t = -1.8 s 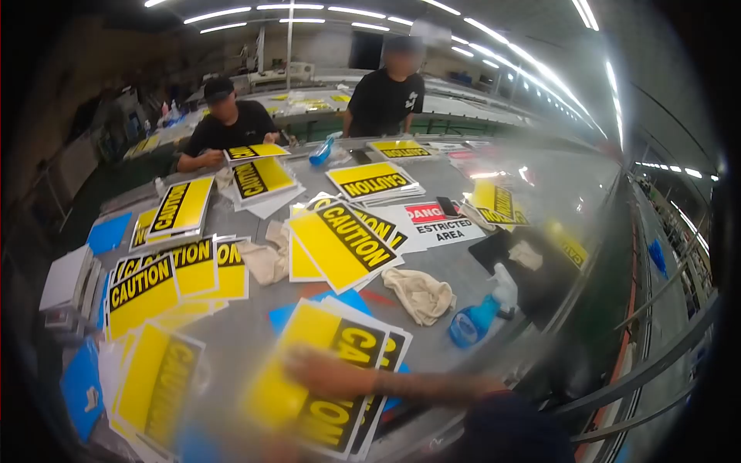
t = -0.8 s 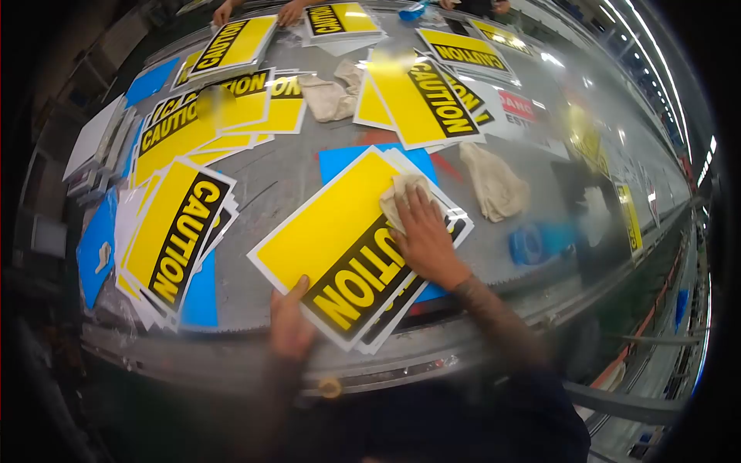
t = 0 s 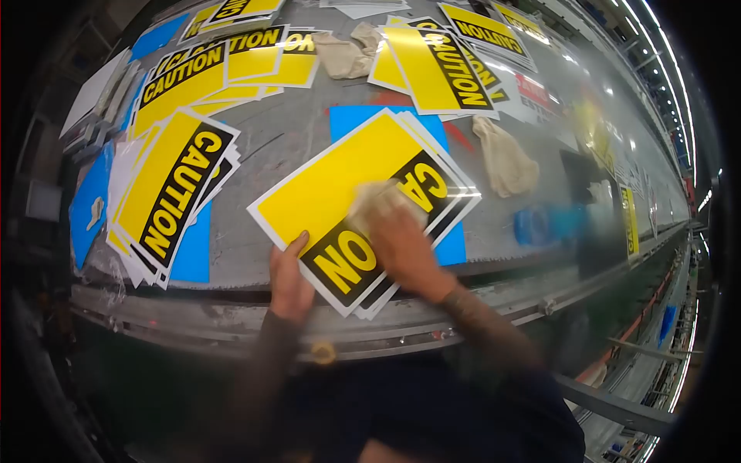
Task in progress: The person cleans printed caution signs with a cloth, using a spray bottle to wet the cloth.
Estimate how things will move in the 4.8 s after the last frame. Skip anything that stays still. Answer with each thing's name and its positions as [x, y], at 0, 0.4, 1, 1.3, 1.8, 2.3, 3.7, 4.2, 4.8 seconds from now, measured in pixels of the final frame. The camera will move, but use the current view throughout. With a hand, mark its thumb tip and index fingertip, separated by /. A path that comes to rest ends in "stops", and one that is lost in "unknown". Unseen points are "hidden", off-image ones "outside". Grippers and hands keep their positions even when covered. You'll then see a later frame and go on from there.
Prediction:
cream wiping cloth: [382, 206] [367, 183] [273, 203] [355, 130] [342, 207] [326, 229] [492, 158] [421, 175] [420, 171]
yellow caution sign: [353, 208] [356, 206] [362, 199] [341, 210] [352, 204] [351, 202] [171, 188] stops
left hand: [300, 230]/[302, 216] [278, 222]/[306, 209] [319, 249]/[308, 216] [310, 246]/[301, 223] [310, 242]/[299, 220] [297, 235]/[301, 218] [131, 223]/[109, 222] [283, 242]/[263, 219] [283, 239]/[267, 218]
right hand: [375, 243]/[365, 215] [359, 223]/[346, 195] [296, 233]/[266, 204] [355, 153]/[345, 126] [360, 234]/[343, 201] [337, 263]/[322, 231] [496, 186]/[496, 164] [418, 207]/[406, 176] unknown

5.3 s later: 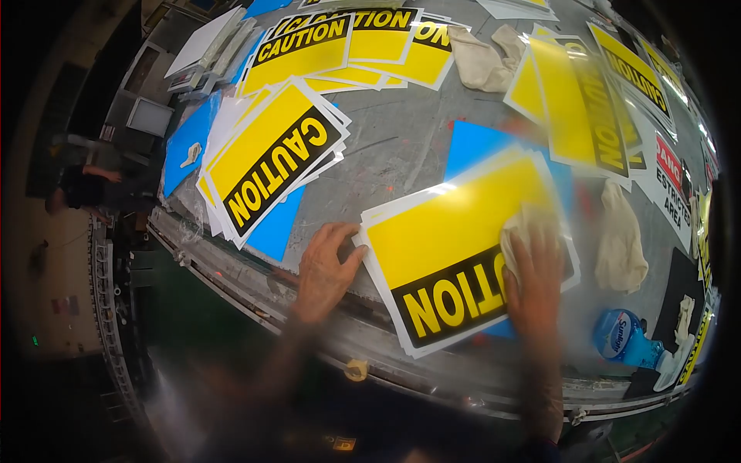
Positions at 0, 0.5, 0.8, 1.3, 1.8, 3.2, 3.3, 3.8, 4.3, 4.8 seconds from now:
cream wiping cloth: [530, 231] [532, 233] [575, 261] [568, 302] [488, 249] [454, 310] [455, 334] [448, 338] [442, 294] [543, 219]
left hand: [362, 251]/[355, 229] [347, 226]/[348, 219] [369, 242]/[361, 210] [348, 238]/[367, 227] [384, 261]/[401, 246] [390, 264]/[399, 248] [391, 265]/[399, 249] [396, 268]/[399, 252] [396, 269]/[397, 249] [395, 269]/[400, 257]
right hand: [515, 272]/[517, 234] [513, 272]/[516, 234] [497, 318]/[517, 267] outside [482, 270]/[494, 231] [458, 329]/[451, 304] [461, 349]/[448, 329] [451, 355]/[437, 336] [459, 313]/[457, 277] [527, 249]/[541, 216]

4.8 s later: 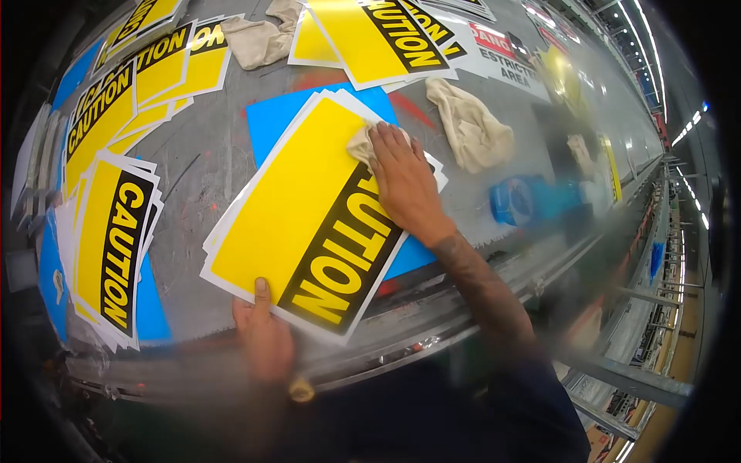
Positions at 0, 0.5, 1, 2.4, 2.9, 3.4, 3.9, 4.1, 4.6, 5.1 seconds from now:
cream wiping cloth: [370, 145] [390, 159] [384, 197] [275, 282] [303, 135] [259, 142] [217, 274] [262, 144] [251, 248] [276, 217]
yellow caution sign: [318, 220] [319, 217] [323, 217] [316, 194] [316, 212] [315, 214] [329, 201] [317, 211] [316, 204] [317, 199]
left hand: [257, 278]/[258, 264] [259, 278]/[253, 260] [259, 276]/[253, 259] [249, 277]/[257, 255] [256, 276]/[255, 259] [253, 275]/[254, 256] [268, 298]/[258, 267] stops
right hand: [372, 181]/[369, 143] [393, 180]/[393, 146] [397, 212]/[405, 178] [302, 297]/[272, 266] [319, 164]/[303, 131] [282, 166]/[263, 137] [253, 273]/[221, 251] [283, 161]/[263, 136] [282, 245]/[254, 213] [292, 257]/[275, 204]

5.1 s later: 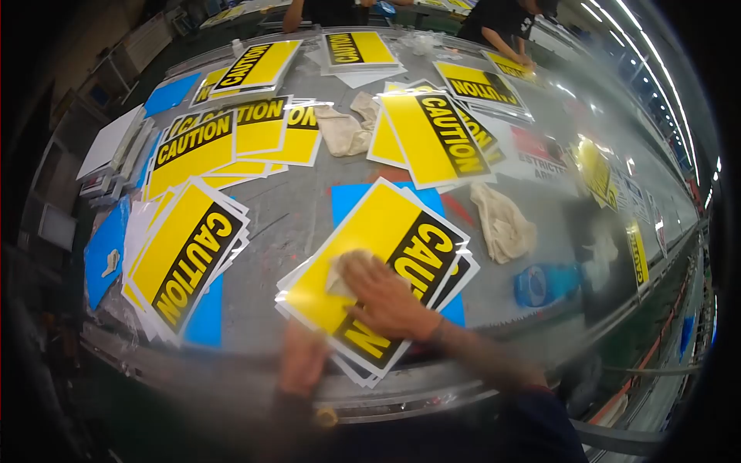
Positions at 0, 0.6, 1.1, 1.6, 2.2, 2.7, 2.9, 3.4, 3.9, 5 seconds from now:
cream wiping cloth: [350, 272] [381, 367] [456, 308] [467, 292] [460, 305] [478, 281] [491, 271] [488, 277] [362, 251] [369, 275]
yellow caution sign: [373, 272] [363, 265] [181, 262] [173, 264] stops
yellow caution sign: hidden [389, 292] [389, 292] [389, 292] [376, 286] [371, 279] [371, 279] [372, 265] [354, 267] [362, 271]
left hand: [324, 331]/[315, 304] [267, 314]/[271, 298] [130, 304]/[127, 304] outside [312, 327]/[278, 287] [290, 302]/[285, 258] [279, 270]/[296, 251] [289, 274]/[293, 261] [283, 272]/[289, 259] [307, 301]/[297, 281]
right hand: [351, 306]/[348, 264] [393, 365]/[376, 358] [467, 271]/[438, 265] [479, 273]/[458, 266] [477, 274]/[456, 267] [499, 264]/[482, 251] [511, 267]/[495, 251] [505, 271]/[495, 252] [352, 279]/[354, 246] [381, 295]/[372, 265]

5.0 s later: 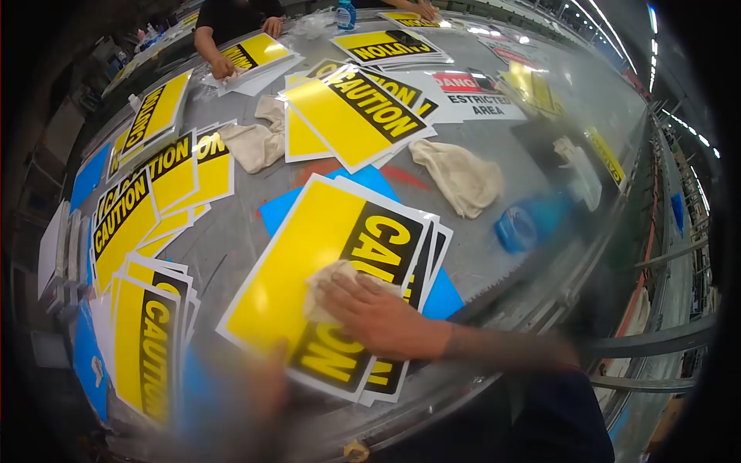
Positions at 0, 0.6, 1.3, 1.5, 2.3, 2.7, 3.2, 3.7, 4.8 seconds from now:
cream wiping cloth: [331, 291] [378, 240] [306, 211] [312, 199] [252, 328] [306, 235] [332, 236] [313, 343] [360, 207]
left hand: [280, 342]/[263, 324] [282, 343]/[264, 327] [289, 341]/[270, 326] [289, 340]/[273, 326] [235, 328]/[262, 305] [251, 326]/[275, 308] [269, 325]/[287, 311] [279, 328]/[285, 312] [334, 355]/[335, 333]
right hand: [353, 307]/[330, 279] [388, 280]/[374, 251] [310, 247]/[295, 223] [309, 235]/[297, 211] [278, 369]/[247, 342] [309, 275]/[291, 247] [340, 289]/[319, 259] [340, 359]/[317, 327] [366, 234]/[354, 202]

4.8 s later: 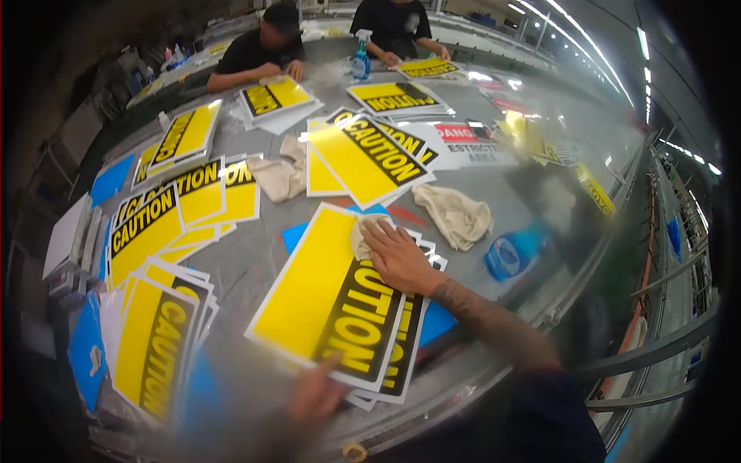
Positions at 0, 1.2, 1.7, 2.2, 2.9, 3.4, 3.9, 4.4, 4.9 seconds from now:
cream wiping cloth: [369, 236] [362, 300] [342, 382] [369, 242] [401, 232] [379, 230] [397, 254] [429, 247] [440, 225]
yellow caution sign: [332, 295] [331, 288] [341, 287] [345, 294] [343, 295] [341, 295] [338, 294] [130, 315] [156, 333]
left hand: [340, 360]/[341, 343] [321, 342]/[330, 330] [297, 337]/[340, 338] [336, 351]/[336, 338] [337, 350]/[337, 337] [337, 354]/[334, 340] [340, 350]/[340, 337] [131, 373]/[113, 356] [164, 379]/[138, 365]
right hand: [373, 259]/[364, 232] [362, 305]/[350, 277] [356, 394]/[342, 374] [370, 272]/[362, 252] [390, 265]/[387, 247] [374, 255]/[370, 235] [405, 275]/[401, 250] [443, 235]/[433, 228] [441, 256]/[437, 232]

